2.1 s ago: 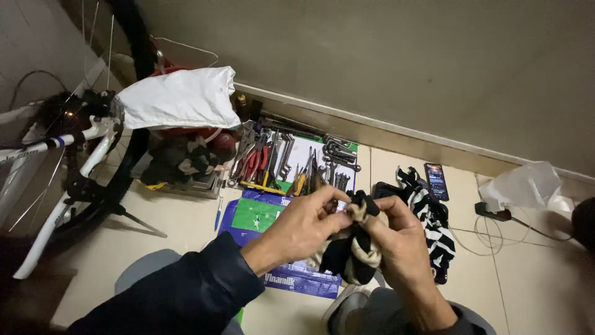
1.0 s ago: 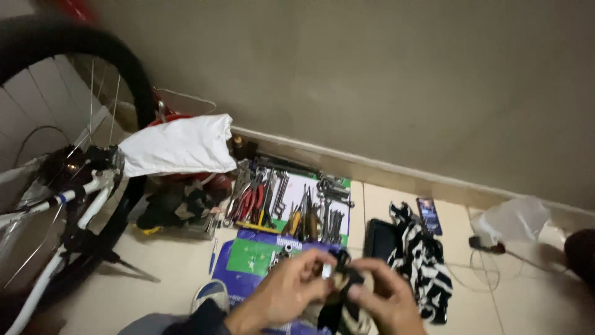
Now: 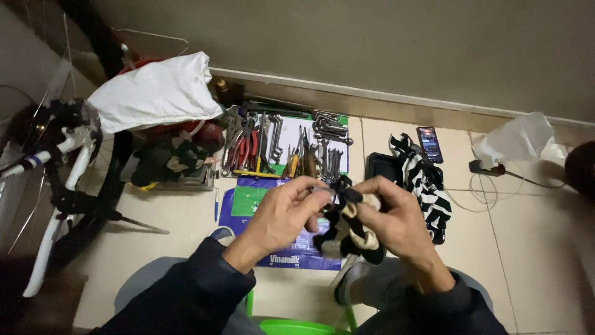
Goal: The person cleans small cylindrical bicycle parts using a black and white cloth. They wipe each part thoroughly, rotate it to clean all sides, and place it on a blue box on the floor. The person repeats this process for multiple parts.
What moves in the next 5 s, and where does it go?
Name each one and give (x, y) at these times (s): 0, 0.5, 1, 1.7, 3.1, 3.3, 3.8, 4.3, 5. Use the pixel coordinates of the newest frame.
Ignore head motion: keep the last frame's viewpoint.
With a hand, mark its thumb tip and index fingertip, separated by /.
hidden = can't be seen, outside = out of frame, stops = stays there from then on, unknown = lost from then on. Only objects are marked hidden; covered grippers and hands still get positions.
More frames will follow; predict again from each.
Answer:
black and cream wiping cloth: (348, 225) (338, 220) (363, 210) (353, 239) (336, 237) (343, 239) (331, 225) (339, 231) (352, 209)
long chrome socket: (325, 194) (320, 183) (319, 186) (319, 201) (323, 211) (320, 212) (312, 202) (320, 203) (308, 190)
left hand: (329, 196)/(329, 192) (318, 185)/(318, 175) (327, 202)/(318, 167) (331, 211)/(324, 197) (322, 202)/(321, 203) (326, 205)/(326, 207) (320, 201)/(317, 191) (327, 203)/(322, 196) (327, 203)/(327, 195)
right hand: (350, 212)/(349, 196) (338, 206)/(336, 187) (366, 186)/(378, 177) (344, 218)/(332, 204) (336, 226)/(327, 209) (338, 225)/(340, 204) (339, 213)/(335, 190) (342, 211)/(339, 196) (380, 195)/(375, 177)

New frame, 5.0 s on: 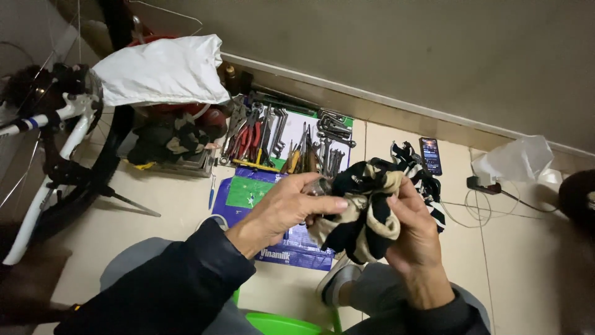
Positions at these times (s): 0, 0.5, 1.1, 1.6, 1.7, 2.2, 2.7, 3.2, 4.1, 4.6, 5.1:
black and cream wiping cloth: (363, 210) (350, 239) (363, 221) (356, 251) (354, 247) (363, 251) (359, 244) (369, 237) (355, 238) (369, 238) (370, 236)
long chrome socket: (321, 187) (320, 186) (322, 195) (328, 210) (323, 214) (332, 212) (319, 208) (332, 208) (334, 201) (333, 208) (339, 206)
left hand: (340, 202)/(338, 194) (339, 208)/(333, 205) (343, 217)/(335, 194) (325, 221)/(341, 196) (328, 230)/(336, 216) (329, 223)/(343, 194) (334, 214)/(335, 218) (343, 217)/(341, 209) (333, 186)/(326, 220) (337, 212)/(348, 199) (345, 211)/(343, 217)
right hand: (392, 199)/(387, 181) (355, 226)/(352, 218) (352, 240)/(353, 221) (352, 272)/(349, 250) (350, 285)/(349, 264) (362, 254)/(348, 233) (348, 259)/(348, 247) (371, 235)/(359, 208) (347, 249)/(348, 214) (381, 217)/(360, 210) (360, 230)/(353, 202)

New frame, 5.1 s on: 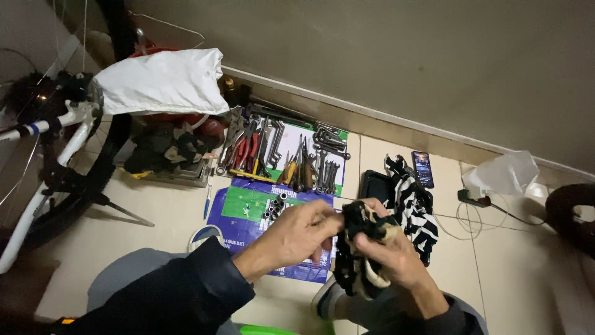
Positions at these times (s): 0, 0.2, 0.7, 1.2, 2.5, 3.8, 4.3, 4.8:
black and cream wiping cloth: (364, 248) (366, 247) (358, 246) (368, 227) (362, 219) (368, 214) (356, 230) (380, 194)
long chrome socket: (335, 218) (335, 212) (332, 204) (329, 197) (335, 208) (337, 201) (348, 206) (337, 187)
left hand: (341, 223)/(339, 228) (340, 237)/(342, 201) (335, 211)/(330, 238) (334, 203)/(335, 194) (331, 187)/(335, 211) (345, 213)/(334, 193) (354, 228)/(349, 197) (336, 196)/(338, 177)
right hand: (355, 242)/(348, 214) (367, 240)/(353, 196) (343, 257)/(340, 202) (381, 213)/(371, 190) (360, 202)/(351, 192) (390, 178)/(379, 186) (370, 184)/(371, 213) (402, 194)/(399, 171)

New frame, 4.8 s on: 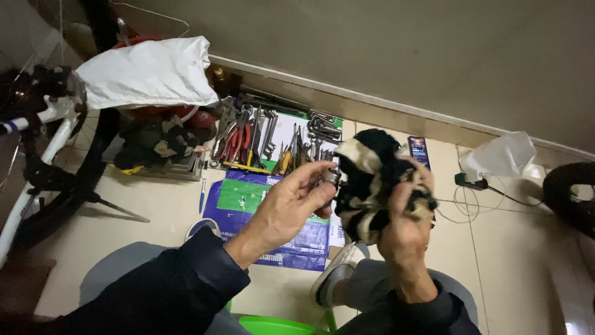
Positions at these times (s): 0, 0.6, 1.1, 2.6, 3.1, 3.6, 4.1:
black and cream wiping cloth: (376, 184) (360, 215) (357, 213) (368, 205) (355, 224) (366, 205) (365, 199)
long chrome socket: (331, 178) (336, 198) (330, 209) (336, 189) (331, 201) (332, 198) (333, 190)
left hand: (330, 187)/(333, 168) (343, 211)/(335, 192) (326, 190)/(333, 205) (335, 197)/(330, 186) (337, 213)/(330, 194) (326, 188)/(328, 194) (325, 185)/(338, 183)
right hand: (398, 183)/(395, 159) (351, 192)/(349, 186) (348, 199)/(347, 188) (384, 178)/(365, 166) (347, 193)/(342, 178) (372, 184)/(377, 167) (350, 197)/(370, 171)

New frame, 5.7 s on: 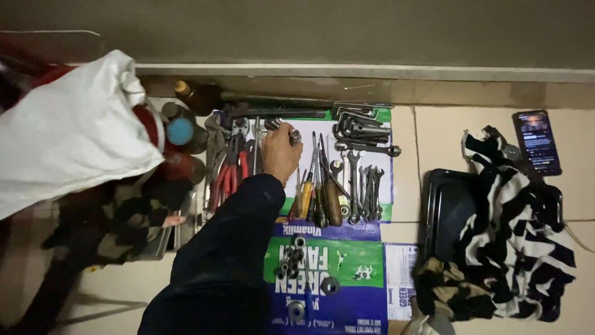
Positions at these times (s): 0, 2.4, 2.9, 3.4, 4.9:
short steel socket: (299, 242) (299, 242) (295, 253) (304, 231) outside
left hand: (298, 145)/(292, 134) (284, 281)/(268, 263) (302, 256)/(292, 243) (309, 235)/(302, 226) outside

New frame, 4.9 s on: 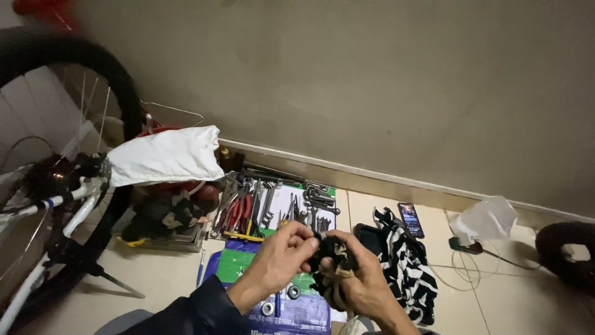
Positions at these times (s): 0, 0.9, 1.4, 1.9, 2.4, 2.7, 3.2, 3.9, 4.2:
black and cream wiping cloth: (335, 270) (344, 276) (344, 278) (350, 283) (349, 280) (350, 276) (352, 276) (367, 255) (359, 261)
short steel socket: (316, 240) (330, 246) (327, 257) (333, 257) (335, 246) (335, 247) (334, 248) (335, 230) (333, 231)
left hand: (313, 244)/(314, 242) (330, 250)/(327, 253) (322, 248)/(320, 260) (336, 264)/(332, 257) (333, 252)/(332, 256) (333, 250)/(332, 252) (333, 251)/(334, 244) (320, 222)/(329, 223) (320, 222)/(326, 221)
right hand: (327, 263)/(322, 238) (341, 256)/(336, 252) (342, 286)/(330, 258) (346, 261)/(340, 251) (342, 257)/(342, 257) (340, 264)/(341, 249) (350, 247)/(345, 256) (362, 243)/(373, 225) (341, 261)/(351, 233)

